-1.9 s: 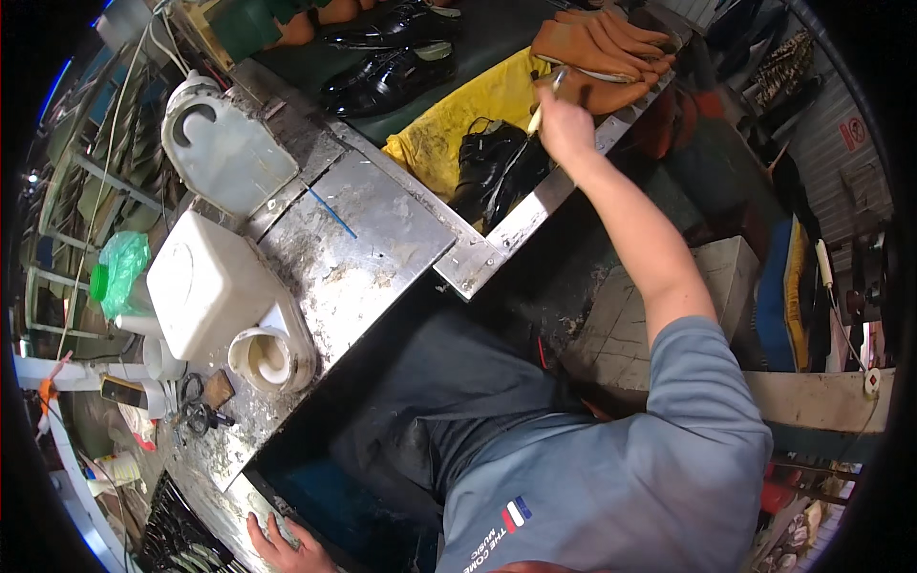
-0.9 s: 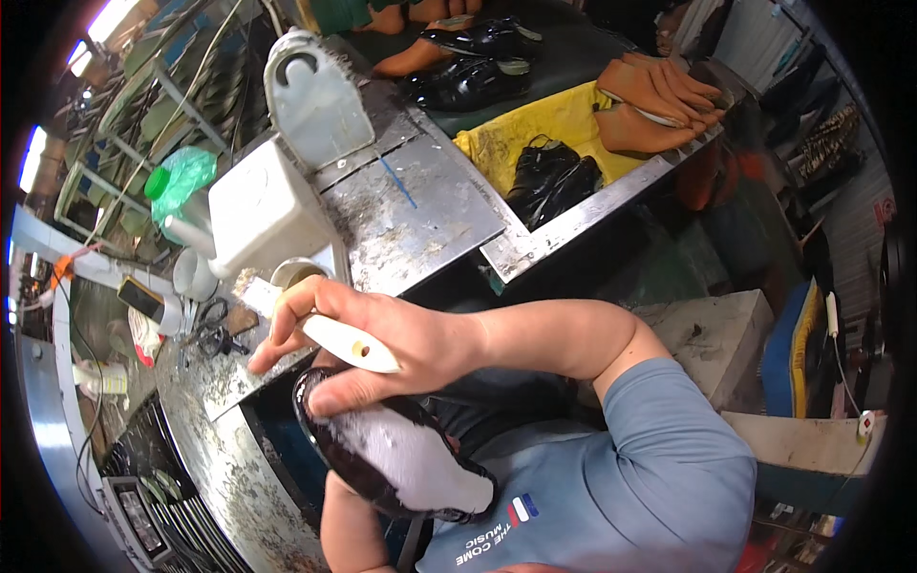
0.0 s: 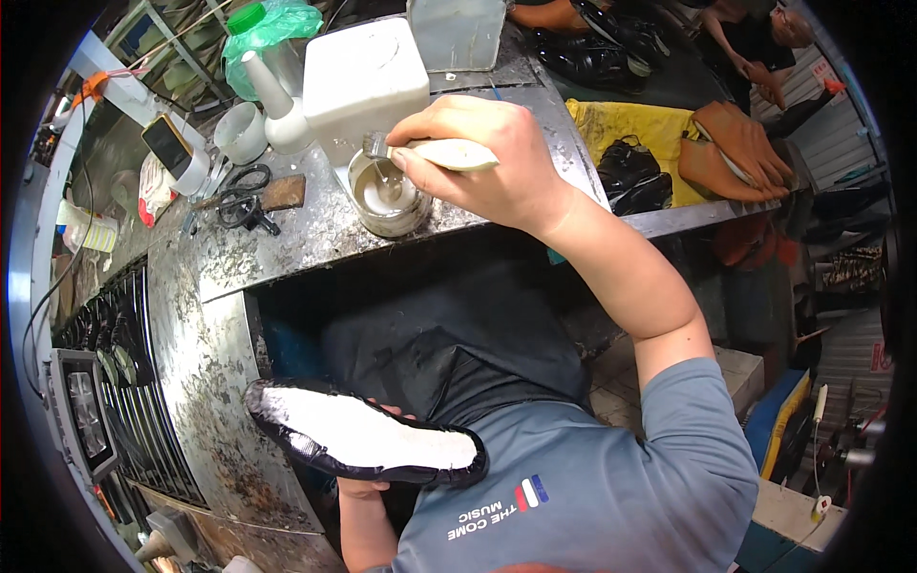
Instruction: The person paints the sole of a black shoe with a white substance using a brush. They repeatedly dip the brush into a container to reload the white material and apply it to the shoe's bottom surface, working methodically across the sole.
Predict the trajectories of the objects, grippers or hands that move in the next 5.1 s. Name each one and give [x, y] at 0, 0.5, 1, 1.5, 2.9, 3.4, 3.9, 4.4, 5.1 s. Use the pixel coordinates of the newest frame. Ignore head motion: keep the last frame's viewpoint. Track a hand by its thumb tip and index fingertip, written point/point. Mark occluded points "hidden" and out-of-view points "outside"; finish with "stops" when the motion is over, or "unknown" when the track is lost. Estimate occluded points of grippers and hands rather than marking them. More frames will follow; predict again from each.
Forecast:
black shoe with white sole: [365, 434] [346, 467] [373, 459] [368, 451] [340, 417] [346, 411] [336, 397] [349, 408] [355, 423]
paintbrush with cream handle: [430, 152] [453, 177] [454, 263] [434, 326] [513, 431] [477, 406] [460, 372] [453, 385] [436, 168]
left hand: [388, 493]/[366, 398] [320, 409]/[337, 386] [349, 468]/[346, 464] [365, 497]/[371, 479] [329, 397]/[270, 365] [401, 442]/[353, 388] [405, 480]/[363, 397] [356, 463]/[363, 397] [307, 449]/[336, 399]
right hand: [402, 167]/[404, 150] [419, 184]/[418, 167] [440, 288]/[424, 260] [405, 358]/[396, 332] [504, 458]/[479, 439] [457, 436]/[427, 419] [433, 392]/[402, 382] [425, 406]/[417, 397] [420, 175]/[422, 166]

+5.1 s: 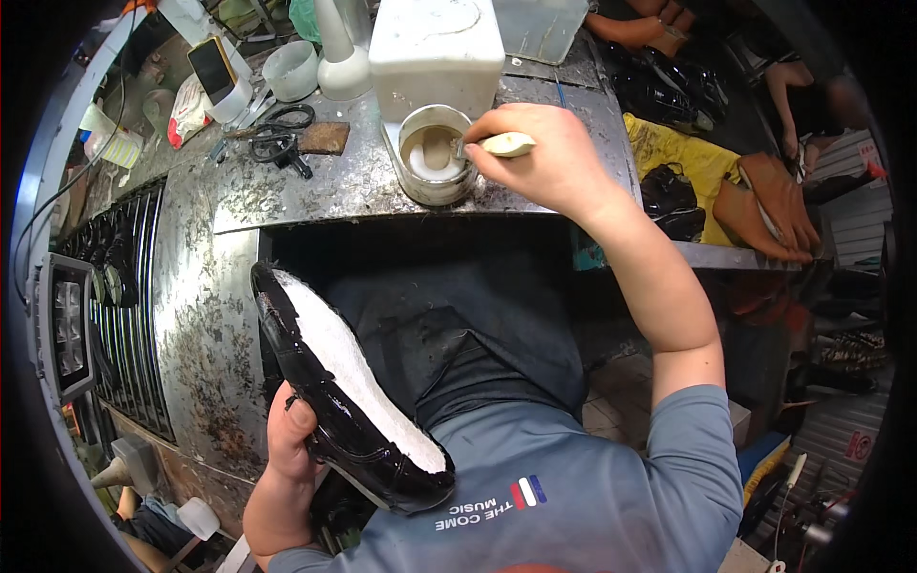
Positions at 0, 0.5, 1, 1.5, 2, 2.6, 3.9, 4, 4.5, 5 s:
black shoe with white sole: [351, 390] [340, 393] [347, 391] [338, 380] [345, 391] [369, 383] [273, 373] [245, 369] [146, 329] [141, 256]
paintbrush with cream handle: [490, 146] [499, 155] [468, 330] [496, 384] [530, 417] [499, 389] [503, 262] [505, 270] [507, 271] [486, 264]
left hand: [296, 408]/[334, 360] [285, 403]/[325, 360] [304, 405]/[341, 348] [280, 381]/[324, 345] [267, 358]/[323, 324] [352, 336]/[428, 321] [245, 397]/[268, 358] [234, 394]/[233, 354] [138, 334]/[121, 321] [134, 273]/[115, 277]
right hand: [473, 149]/[476, 141] [473, 160]/[474, 139] [421, 357]/[411, 326] [447, 412]/[440, 397] [479, 444]/[467, 434] [443, 423]/[430, 423] [497, 302]/[462, 277] [499, 304]/[468, 281] [504, 293]/[486, 278] [480, 286]/[464, 266]

